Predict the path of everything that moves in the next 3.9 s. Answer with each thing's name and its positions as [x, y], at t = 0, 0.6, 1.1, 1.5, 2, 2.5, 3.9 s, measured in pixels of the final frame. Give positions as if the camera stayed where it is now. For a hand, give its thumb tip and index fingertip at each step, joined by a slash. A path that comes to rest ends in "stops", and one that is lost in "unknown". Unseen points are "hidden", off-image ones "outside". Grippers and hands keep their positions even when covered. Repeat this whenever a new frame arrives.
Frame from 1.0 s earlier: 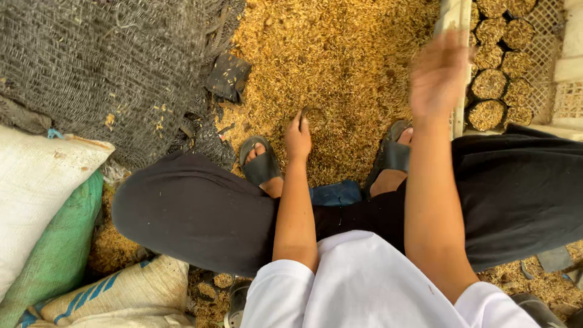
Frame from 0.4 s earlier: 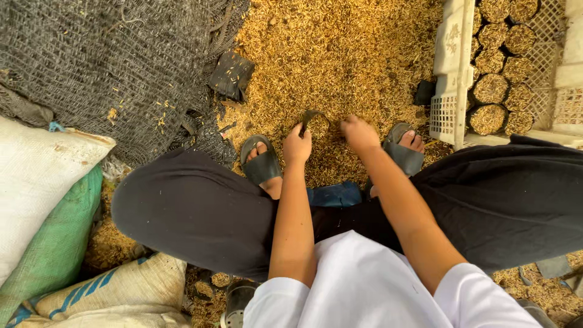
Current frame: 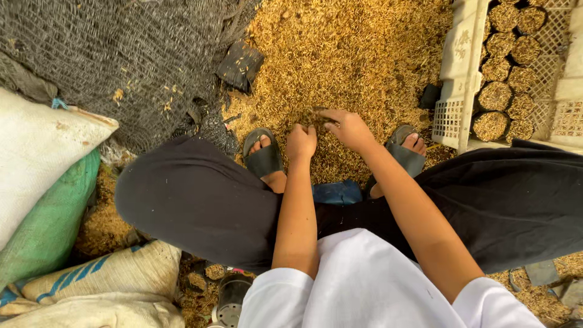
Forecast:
small black plastic seedling bag: [316, 125] [323, 118] [327, 119] [327, 125] [323, 124] [322, 115] hidden
left hand: [312, 125]/[306, 134] [318, 125]/[316, 128] [319, 104]/[318, 98] [320, 112]/[322, 107] [330, 122]/[335, 110] [314, 115]/[310, 109] [332, 99]/[335, 100]
right hand: [326, 126]/[321, 112] [338, 141]/[322, 128] [335, 145]/[324, 118] [319, 155]/[317, 129] [355, 132]/[369, 117] [329, 127]/[333, 117] [323, 144]/[331, 113]

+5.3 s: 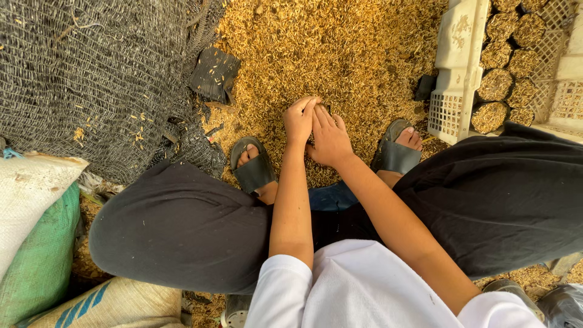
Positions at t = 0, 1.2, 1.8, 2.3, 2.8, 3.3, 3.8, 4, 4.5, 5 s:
small black plastic seedling bag: [323, 111] [310, 113] [319, 111] [322, 114] [319, 116] [320, 111] [314, 110] [310, 109] [307, 103] [314, 103]
left hand: [314, 99]/[319, 96] [305, 116]/[302, 125] [298, 118]/[302, 102] [313, 128]/[309, 108] [301, 120]/[303, 106] [316, 101]/[317, 100] [299, 98]/[299, 95] [298, 99]/[298, 97] [292, 100]/[291, 89] [305, 118]/[303, 90]
right hand: [309, 146]/[316, 108] [323, 139]/[308, 122] [347, 98]/[336, 86] [323, 131]/[330, 88] [324, 105]/[335, 74] [341, 126]/[337, 114] [319, 110]/[320, 97] [314, 110]/[313, 92] [319, 94]/[314, 92] [321, 94]/[319, 92]

